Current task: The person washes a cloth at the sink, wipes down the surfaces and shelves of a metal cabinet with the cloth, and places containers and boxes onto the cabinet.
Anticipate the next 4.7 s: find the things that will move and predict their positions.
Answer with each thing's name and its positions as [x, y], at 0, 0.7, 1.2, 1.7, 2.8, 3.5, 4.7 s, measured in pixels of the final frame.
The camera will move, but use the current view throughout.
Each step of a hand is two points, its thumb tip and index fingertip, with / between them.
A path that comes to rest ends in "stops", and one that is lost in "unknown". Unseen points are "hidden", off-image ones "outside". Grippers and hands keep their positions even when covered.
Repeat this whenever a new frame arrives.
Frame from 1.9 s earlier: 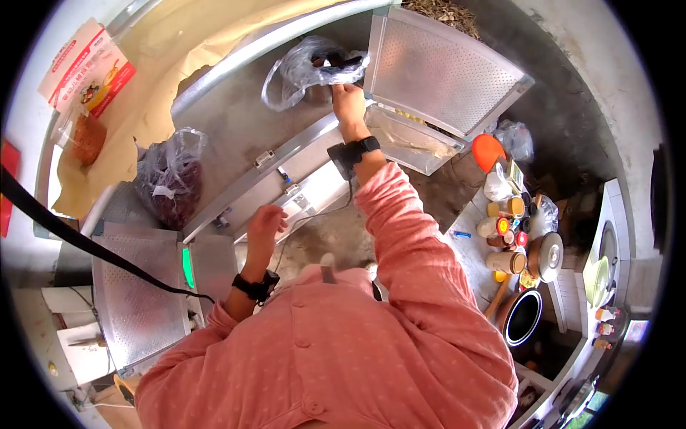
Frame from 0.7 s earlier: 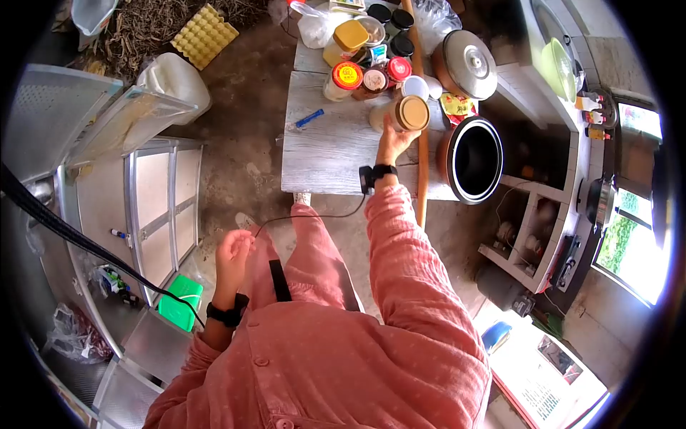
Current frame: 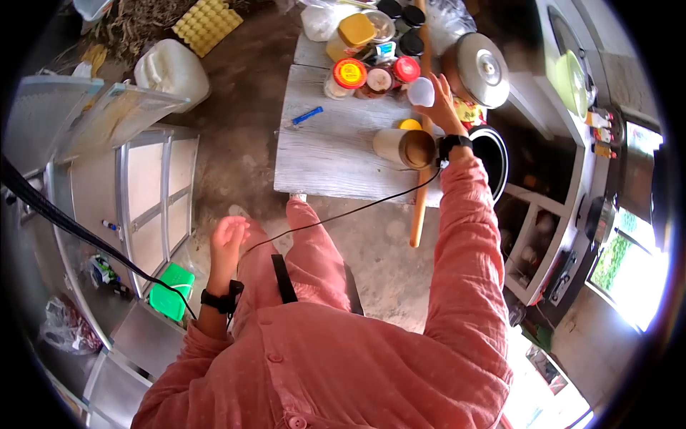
clear jar with white lid: [419, 92] [253, 195] [83, 183] [87, 150] hidden hidden hidden
small jar with brown and white lid: [376, 83] [376, 83] [376, 83] [376, 83] [387, 91] [393, 110] [406, 111]
jar with red and yellow lid: [345, 78] [345, 78] [345, 78] [345, 78] [345, 78] [357, 84] [373, 114]
wide clear jar with yellow label: [376, 27] [376, 27] [376, 27] [376, 27] [376, 27] [376, 27] [400, 31]
left hand: [245, 224]/[248, 220] [225, 235]/[189, 199] [91, 179]/[80, 184] [98, 148]/[93, 147] [215, 199]/[217, 194] [351, 114]/[334, 70] [326, 133]/[312, 102]
right hand: [426, 116]/[439, 82] [286, 213]/[255, 162] [185, 226]/[174, 186] [303, 145]/[326, 118] [389, 100]/[389, 77] [395, 114]/[419, 94] [401, 50]/[408, 14]

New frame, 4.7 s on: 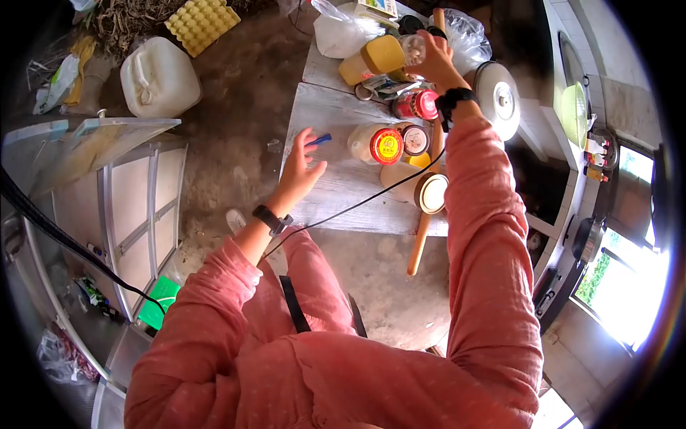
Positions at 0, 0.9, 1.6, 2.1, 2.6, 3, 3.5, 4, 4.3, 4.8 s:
wide clear jar with yellow label: [411, 51] [146, 266] [77, 179] [71, 189] stops
pale green jar with black lid: hidden hidden hidden hidden [424, 69] [428, 72] [447, 70] [115, 276] [65, 246] [53, 198]
left hand: [325, 165]/[310, 129] [193, 278]/[132, 236] [92, 189]/[69, 185] [86, 208]/[72, 210] [230, 243]/[228, 232] [241, 199]/[239, 189] [234, 211]/[233, 201] [156, 276]/[119, 237] [80, 238]/[68, 237] [62, 191]/[50, 202]
right hand: [408, 70]/[418, 31] [167, 287]/[111, 250] [220, 273]/[208, 242] [262, 231]/[284, 188] [431, 67]/[450, 56] [421, 77]/[437, 56] [446, 68]/[457, 55] [143, 285]/[98, 255] [138, 276]/[109, 250] [221, 268]/[211, 240]

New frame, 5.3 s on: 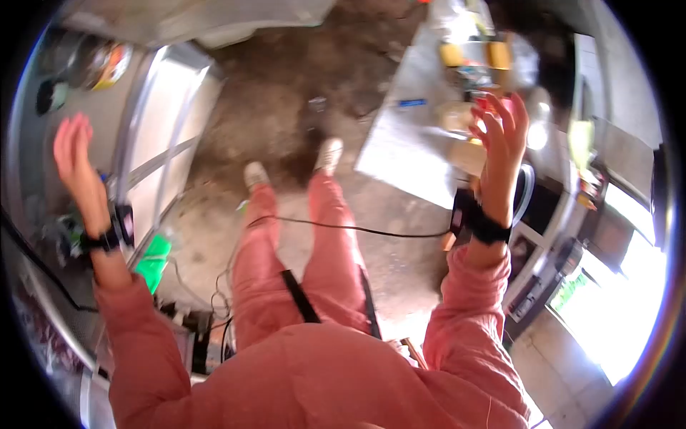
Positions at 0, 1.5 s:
left hand: [82, 131]/[78, 120] [534, 134]/[537, 83]
right hand: [489, 114]/[508, 95] [544, 128]/[552, 83]

